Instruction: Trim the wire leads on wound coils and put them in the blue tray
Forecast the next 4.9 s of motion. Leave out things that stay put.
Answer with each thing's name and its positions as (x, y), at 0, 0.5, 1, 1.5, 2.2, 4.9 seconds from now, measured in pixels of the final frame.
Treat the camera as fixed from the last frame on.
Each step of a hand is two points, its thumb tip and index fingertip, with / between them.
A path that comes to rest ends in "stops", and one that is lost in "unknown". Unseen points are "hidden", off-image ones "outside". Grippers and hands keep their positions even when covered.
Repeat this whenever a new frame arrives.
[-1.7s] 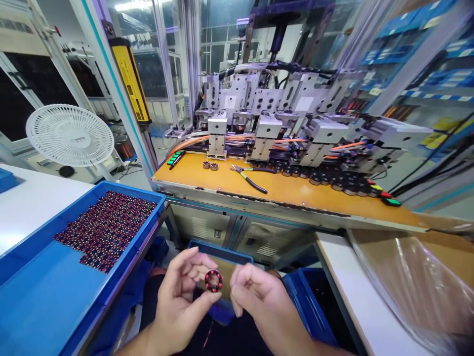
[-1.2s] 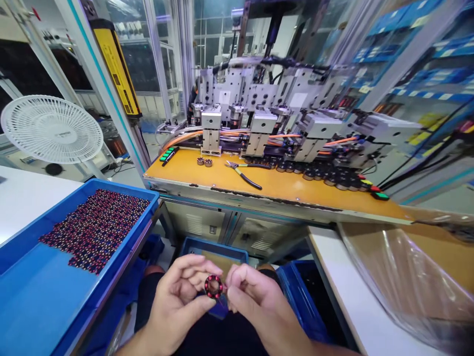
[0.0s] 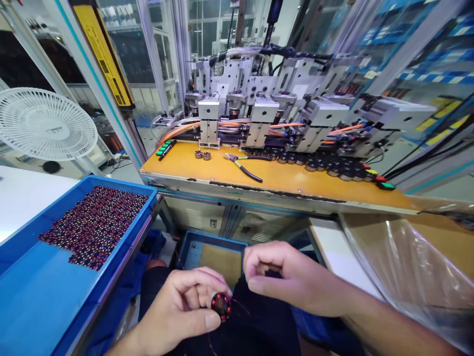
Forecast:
red wire-wound coil: (221, 306) (219, 308) (221, 311) (215, 304) (216, 308) (214, 296)
left hand: (219, 325)/(227, 292) (217, 328)/(223, 292) (220, 331)/(224, 300) (216, 330)/(214, 294) (216, 342)/(224, 297) (212, 347)/(201, 296)
right hand: (238, 292)/(250, 290) (222, 276)/(235, 290) (226, 295)/(233, 318) (225, 300)/(235, 326) (233, 312)/(225, 310) unknown

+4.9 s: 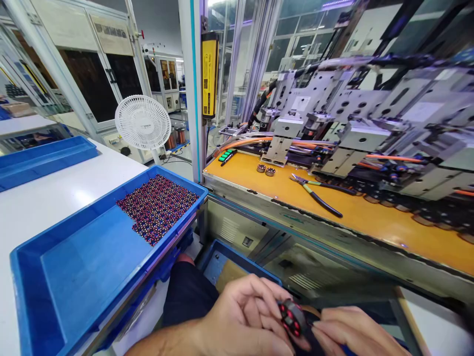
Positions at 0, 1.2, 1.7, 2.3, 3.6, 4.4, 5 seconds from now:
red wire-wound coil: (293, 320) (288, 315) (289, 305) (288, 299) (291, 304) (284, 301) (255, 268)
cutting pliers with green-black handles: (314, 194) (314, 194) (314, 194) (314, 194) (314, 194) (314, 194) (323, 208)
left hand: outside/(273, 313) (290, 335)/(283, 314) (288, 319)/(281, 298) (283, 316)/(277, 297) (290, 316)/(301, 304) (277, 314)/(302, 322) (251, 277)/(264, 276)

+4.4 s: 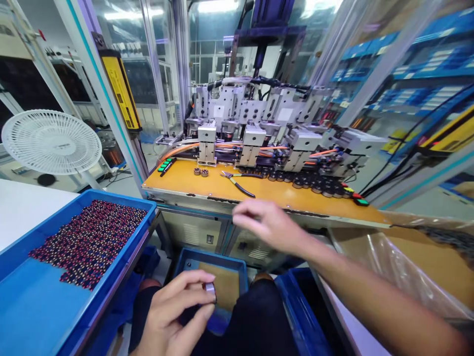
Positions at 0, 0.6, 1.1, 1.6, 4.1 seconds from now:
red wire-wound coil: (210, 291) (188, 271) (197, 270) (197, 272) (197, 284)
cutting pliers with green-black handles: (237, 183) (244, 196) (233, 308) (229, 307) hidden
left hand: (208, 306)/(220, 302) (187, 282)/(194, 276) (196, 280)/(203, 272) (195, 282)/(203, 276) (191, 298)/(186, 281)
right hand: (232, 218)/(234, 220) (248, 209)/(245, 192) (243, 355)/(223, 299) (235, 345)/(216, 293) unknown

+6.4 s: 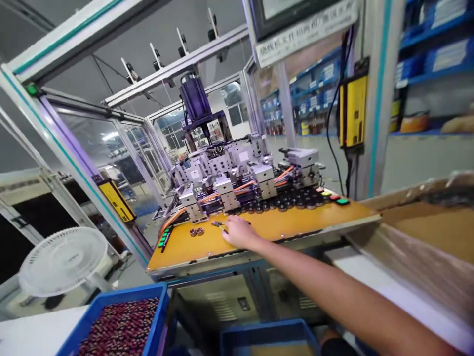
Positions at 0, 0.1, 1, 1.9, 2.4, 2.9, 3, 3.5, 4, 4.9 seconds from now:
cutting pliers with green-black handles: (224, 227) (226, 227) (224, 232) (224, 237) stops
copper wire-wound coil: (200, 231) (200, 231) (178, 252) outside outside outside outside outside outside outside
right hand: (222, 231)/(227, 228) (225, 232)/(229, 228) (223, 237)/(227, 233) outside outside unknown

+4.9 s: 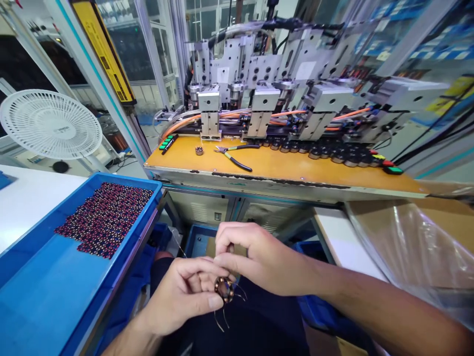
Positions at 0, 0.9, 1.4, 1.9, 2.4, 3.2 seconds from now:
copper wire-wound coil: (224, 289) (220, 286) (216, 290) (218, 296) (217, 301) (225, 280)
left hand: (225, 306)/(230, 275) (220, 304)/(224, 271) (220, 322)/(223, 275) (223, 329)/(225, 290) (209, 330)/(225, 290) (233, 316)/(229, 263)
right hand: (215, 258)/(225, 269) (230, 278)/(243, 297) (230, 284)/(241, 305) (231, 298)/(243, 316) (233, 305)/(226, 295) (242, 277)/(236, 290)

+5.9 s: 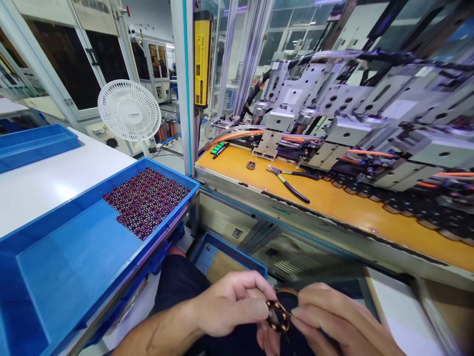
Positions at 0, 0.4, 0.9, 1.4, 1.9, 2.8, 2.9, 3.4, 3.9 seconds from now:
copper wire-wound coil: (277, 316) (272, 290) (275, 279) (273, 280) (269, 280) (275, 282) (276, 283) (264, 280) (265, 289)
left hand: (268, 304)/(276, 301) (257, 303)/(247, 277) (277, 297)/(267, 279) (273, 294)/(269, 279) (271, 297)/(263, 282) (271, 293)/(285, 276) (270, 294)/(287, 279) (261, 289)/(277, 284) (261, 300)/(278, 298)
right hand: (304, 314)/(295, 318) (296, 288)/(294, 303) (301, 284)/(301, 304) (293, 277)/(298, 303) (278, 296)/(270, 292) (282, 305)/(283, 290) (291, 300)/(288, 299) (336, 291)/(338, 298) (283, 307)/(292, 329)

